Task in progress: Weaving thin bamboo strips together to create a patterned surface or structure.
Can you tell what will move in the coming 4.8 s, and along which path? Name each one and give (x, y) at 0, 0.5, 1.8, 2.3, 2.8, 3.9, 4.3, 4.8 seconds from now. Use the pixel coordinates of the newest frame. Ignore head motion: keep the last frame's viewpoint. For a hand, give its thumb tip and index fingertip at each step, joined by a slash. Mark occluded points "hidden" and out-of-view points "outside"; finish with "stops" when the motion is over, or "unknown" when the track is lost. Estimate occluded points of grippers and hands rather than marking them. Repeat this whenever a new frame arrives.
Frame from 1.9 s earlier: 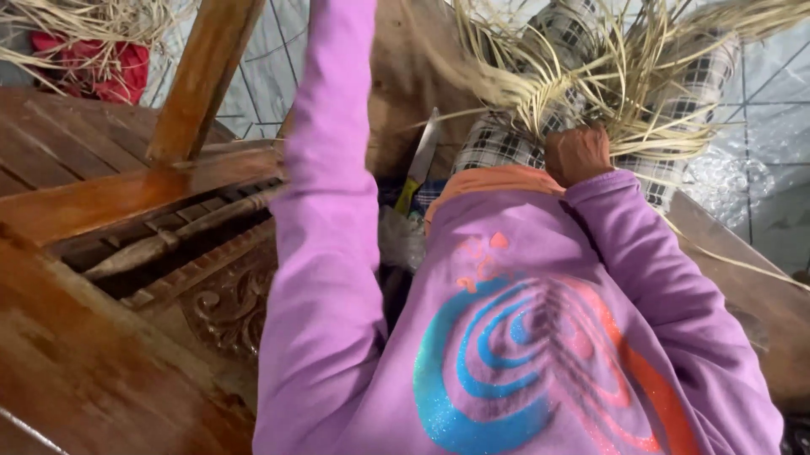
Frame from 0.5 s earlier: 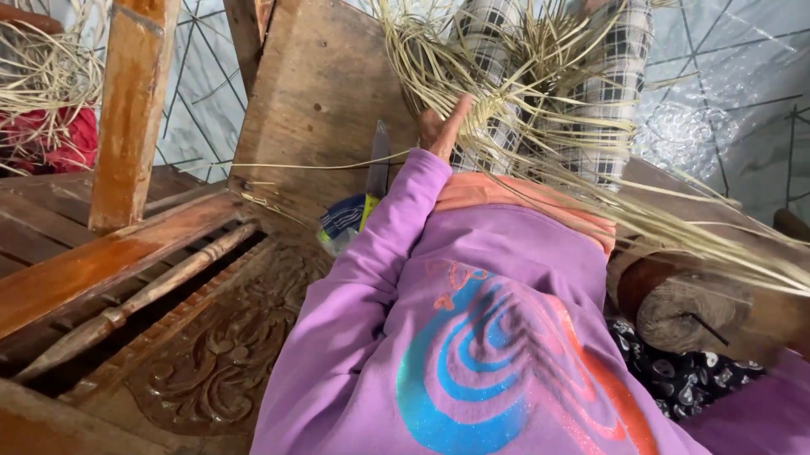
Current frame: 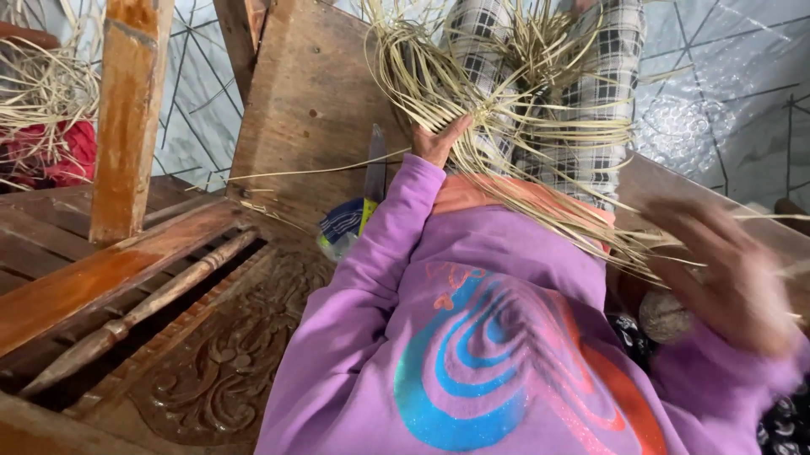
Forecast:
partly woven bamboo strip piece: (466, 116) (439, 107) (440, 75) (482, 118) (476, 143) (481, 163) stops
bundle of loose bamboo strips: (542, 53) (542, 53) (542, 53) (542, 53) (542, 53) (534, 62) (532, 75) (517, 63)
left hand: (435, 122)/(460, 113) (440, 114)/(416, 91) (374, 69)/(461, 72) unknown
right hand: (649, 272)/(647, 206) (446, 70)/(492, 88) (472, 76)/(487, 92) (606, 199)/(598, 212) (748, 370)/(754, 340) (551, 71)/(510, 61) (532, 98)/(512, 87) (530, 68)/(522, 57)

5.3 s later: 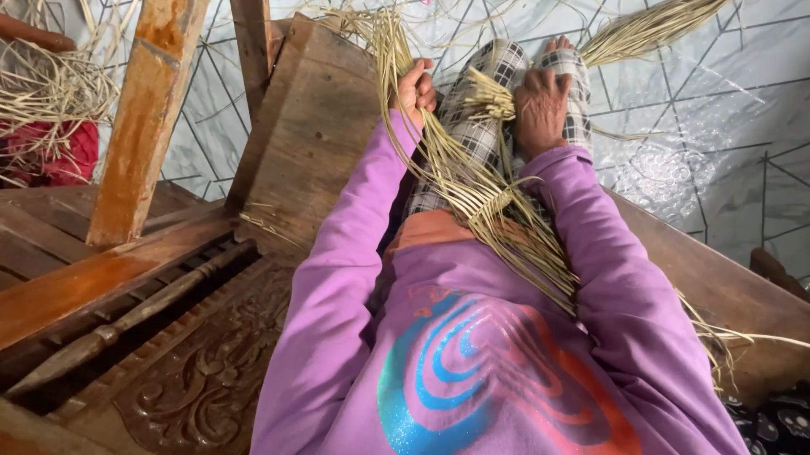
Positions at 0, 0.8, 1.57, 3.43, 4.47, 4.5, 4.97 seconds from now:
partly woven bamboo strip piece: (481, 202) (495, 172) (487, 175) (480, 189) (489, 195) (490, 195) (497, 211)
bundle of loose bamboo strips: (504, 99) (527, 120) stops
left hand: (419, 64)/(427, 64) (415, 98)/(410, 62) (470, 171)/(467, 180) (488, 193)/(465, 169) (494, 201)/(478, 190) (495, 201)/(485, 195) (492, 209)/(482, 205)
right hand: (528, 99)/(521, 94) (497, 223)/(535, 175) (516, 225)/(527, 173) (491, 168)/(488, 161) unknown

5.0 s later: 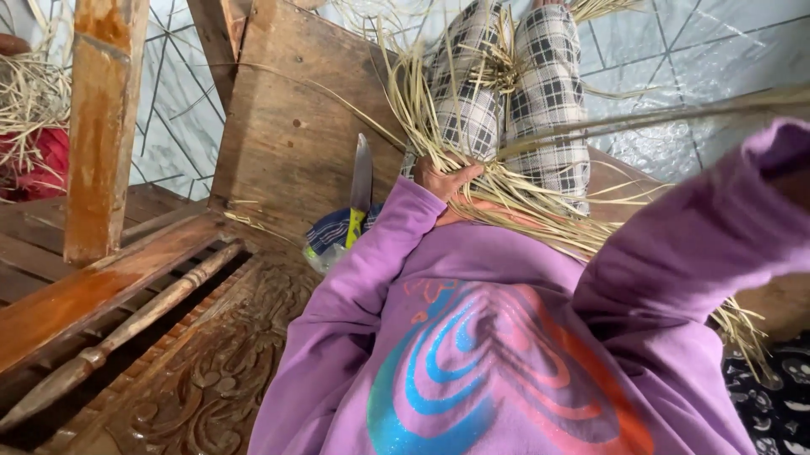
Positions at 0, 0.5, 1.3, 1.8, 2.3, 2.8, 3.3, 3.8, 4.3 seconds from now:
partly woven bamboo strip piece: (481, 171) (487, 170) (478, 154) (472, 157) (484, 161) (480, 171) (480, 175) (477, 155) (481, 160)
left hand: (475, 169)/(465, 167) (480, 169)/(463, 173) (475, 156)/(461, 151) (464, 151)/(454, 146) (473, 152)/(457, 159) (476, 175)/(461, 165) (478, 173)/(460, 175) (466, 142)/(448, 161) (471, 133)/(466, 145)

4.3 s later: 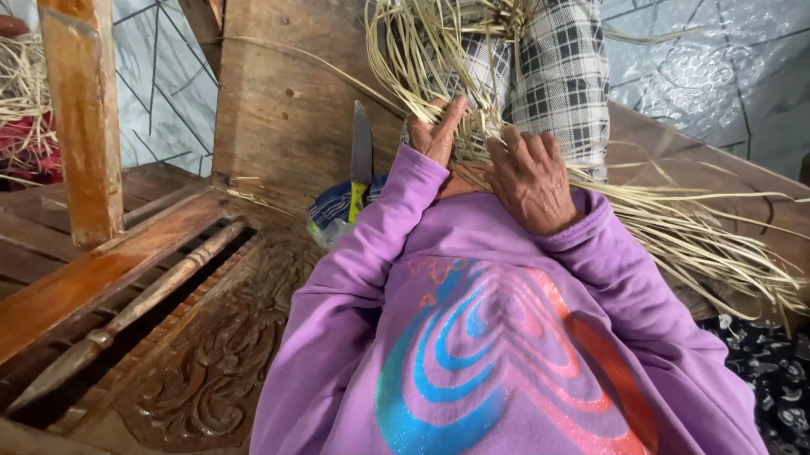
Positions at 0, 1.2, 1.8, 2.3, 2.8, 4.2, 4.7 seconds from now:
partly woven bamboo strip piece: (478, 129) (491, 134) (492, 135) (490, 130) (512, 143) (511, 155) (505, 150)
left hand: (467, 99)/(463, 114) (486, 129)/(478, 125) (481, 131)/(475, 121) (472, 126)/(464, 117) (495, 148)/(492, 139) (493, 154)/(493, 154) (506, 156)/(507, 150)
right hand: (481, 168)/(489, 134) (488, 173)/(501, 173) (508, 110)/(535, 129) (504, 126)/(526, 97) (568, 140)/(560, 160) (543, 148)/(557, 156) (551, 81)/(561, 112)

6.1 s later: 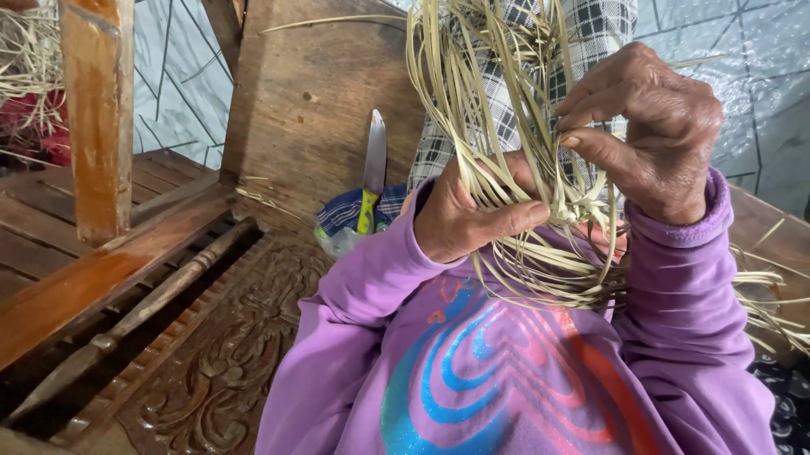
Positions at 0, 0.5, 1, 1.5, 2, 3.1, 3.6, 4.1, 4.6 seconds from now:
partly woven bamboo strip piece: (563, 209) (563, 204) (554, 171) (506, 105) (503, 120) (500, 130) (492, 132) (485, 135) (491, 104)
left hand: (536, 216)/(541, 207) (537, 216)/(535, 209) (539, 178)/(539, 163) (492, 104)/(486, 92) (489, 117)/(457, 127) (481, 123)/(479, 118) (479, 131)/(439, 108) (475, 130)/(474, 120) (482, 101)/(482, 97)
right hand: (553, 148)/(573, 134) (551, 143)/(569, 135) (601, 199)/(604, 188) (491, 180)/(484, 156) (522, 107)/(508, 90) (516, 137)/(511, 143) (504, 127)/(507, 116) (497, 122)/(502, 121) (505, 114)/(511, 117)

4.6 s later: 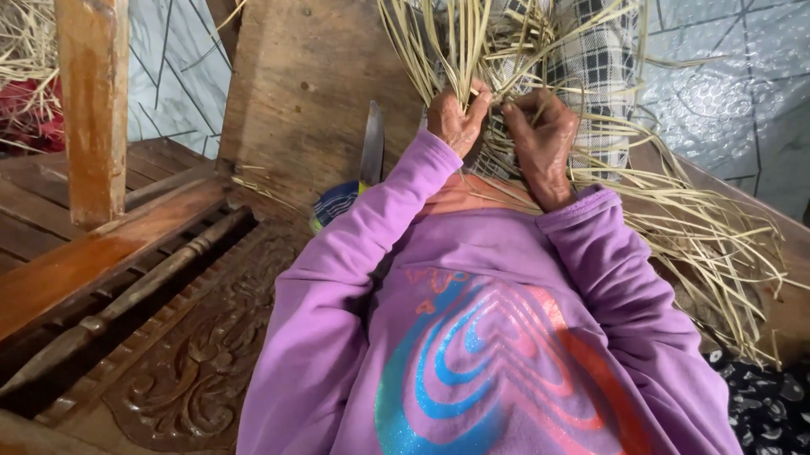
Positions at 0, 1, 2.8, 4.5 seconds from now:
partly woven bamboo strip piece: (494, 101) (489, 109) (503, 110) (507, 131)
left hand: (485, 98)/(485, 93) (488, 110)/(489, 102) (491, 116)/(486, 115) (495, 132)/(481, 126)
right hand: (507, 111)/(513, 114) (501, 117)/(499, 109) (534, 94)/(535, 101) (626, 135)/(615, 134)

